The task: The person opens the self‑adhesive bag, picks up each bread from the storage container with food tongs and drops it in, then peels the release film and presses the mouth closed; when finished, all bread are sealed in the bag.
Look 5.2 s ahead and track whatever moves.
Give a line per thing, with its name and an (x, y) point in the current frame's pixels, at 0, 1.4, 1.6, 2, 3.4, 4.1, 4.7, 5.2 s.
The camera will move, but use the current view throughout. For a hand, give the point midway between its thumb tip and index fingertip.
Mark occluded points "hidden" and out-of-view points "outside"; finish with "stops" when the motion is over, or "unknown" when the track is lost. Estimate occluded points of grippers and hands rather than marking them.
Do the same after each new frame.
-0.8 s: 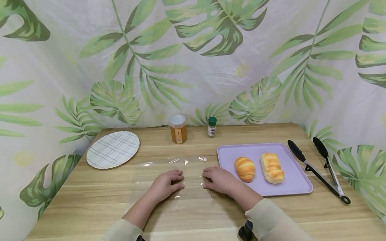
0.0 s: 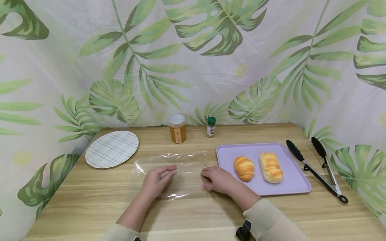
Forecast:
black and steel food tongs: (318, 169) (318, 169) (318, 169) (318, 168) (311, 180) (290, 193) (296, 194) (300, 189)
right hand: (194, 180) (293, 162) (308, 164) (314, 167) (304, 189) (289, 203) (295, 205) (298, 200)

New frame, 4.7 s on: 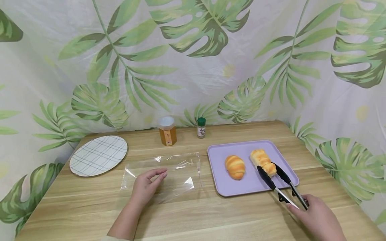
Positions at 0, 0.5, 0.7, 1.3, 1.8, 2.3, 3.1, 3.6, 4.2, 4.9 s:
black and steel food tongs: (285, 189) (289, 185) (282, 177) (247, 180) (223, 177) (202, 181) (193, 184) (198, 182) (227, 178) (261, 182)
oblong ridged bread loaf: (263, 163) (263, 158) (254, 151) (210, 169) (189, 177) (170, 184) (165, 186) stops
right hand: (284, 199) (287, 195) (283, 188) (251, 182) (228, 179) (209, 182) (198, 183) (205, 181) (232, 180) (263, 191)

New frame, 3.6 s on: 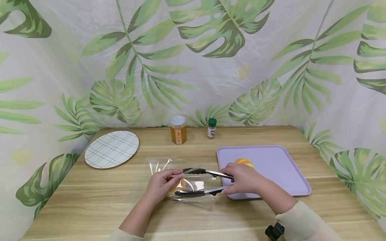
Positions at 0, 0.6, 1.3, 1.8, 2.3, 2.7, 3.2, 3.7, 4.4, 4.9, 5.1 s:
black and steel food tongs: (208, 182) (237, 180) (272, 187) (267, 191) (269, 190) (272, 189) (266, 188) (243, 188) (223, 180) (217, 177) (217, 177)
striped croissant bread: (244, 165) (244, 165) (244, 165) (244, 165) (247, 170) (249, 169) (237, 168) (210, 176) (192, 169) (187, 166) (187, 166)
right hand: (214, 182) (242, 183) (273, 196) (267, 201) (270, 199) (273, 198) (269, 198) (246, 193) (228, 183) (222, 181) (221, 181)

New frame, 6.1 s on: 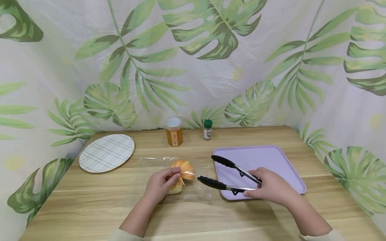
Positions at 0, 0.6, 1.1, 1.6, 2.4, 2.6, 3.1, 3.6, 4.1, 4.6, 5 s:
black and steel food tongs: (233, 178) (286, 165) (312, 166) stops
left hand: (174, 172) (174, 172) (174, 172) (174, 173) (174, 173) (174, 172) (174, 173) (174, 172) (174, 173) (171, 158) (182, 148)
right hand: (237, 182) (285, 173) (307, 168) (307, 169) (306, 165) (297, 161) (225, 195) (196, 196) (192, 191) (195, 191) (196, 189)

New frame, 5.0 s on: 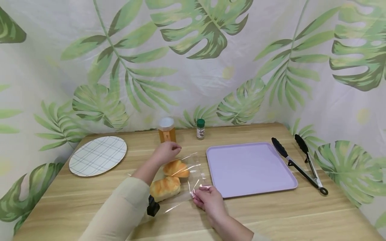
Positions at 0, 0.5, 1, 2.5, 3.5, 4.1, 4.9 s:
clear self-adhesive plastic bag: (169, 183) (172, 183) (172, 187) (184, 159) (182, 163) (182, 162) (188, 169)
oblong ridged bread loaf: (165, 188) (169, 187) (170, 193) (193, 169) (192, 174) (193, 175) (197, 182)
striped croissant bread: (177, 169) (178, 170) (177, 170) (182, 163) (182, 169) (183, 170) (186, 177)
left hand: (174, 148) (182, 158) (176, 154) (150, 139) (148, 147) (151, 143) (161, 146)
right hand: (189, 189) (189, 189) (196, 177) (207, 137) (206, 143) (194, 133) (159, 144)

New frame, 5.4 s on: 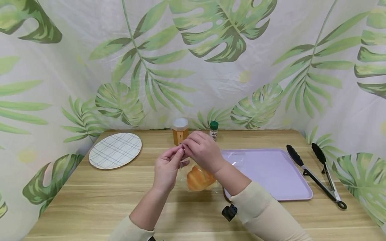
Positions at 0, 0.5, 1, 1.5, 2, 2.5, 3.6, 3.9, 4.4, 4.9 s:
clear self-adhesive plastic bag: (202, 169) (201, 168) (196, 164) stops
oblong ridged bread loaf: (210, 183) (208, 185) (204, 181) (202, 179) stops
striped croissant bread: (200, 178) (200, 179) (195, 174) (192, 173) stops
thin clear release film strip: hidden (190, 144) (209, 138) (232, 134) (249, 135) (258, 137) (337, 184) hidden hidden hidden
left hand: (178, 147) (178, 148) (167, 145) (163, 144) stops
right hand: (176, 144) (186, 138) (212, 131) (239, 129) (266, 129) (288, 131) (334, 169) (304, 190) (269, 209) (258, 206)

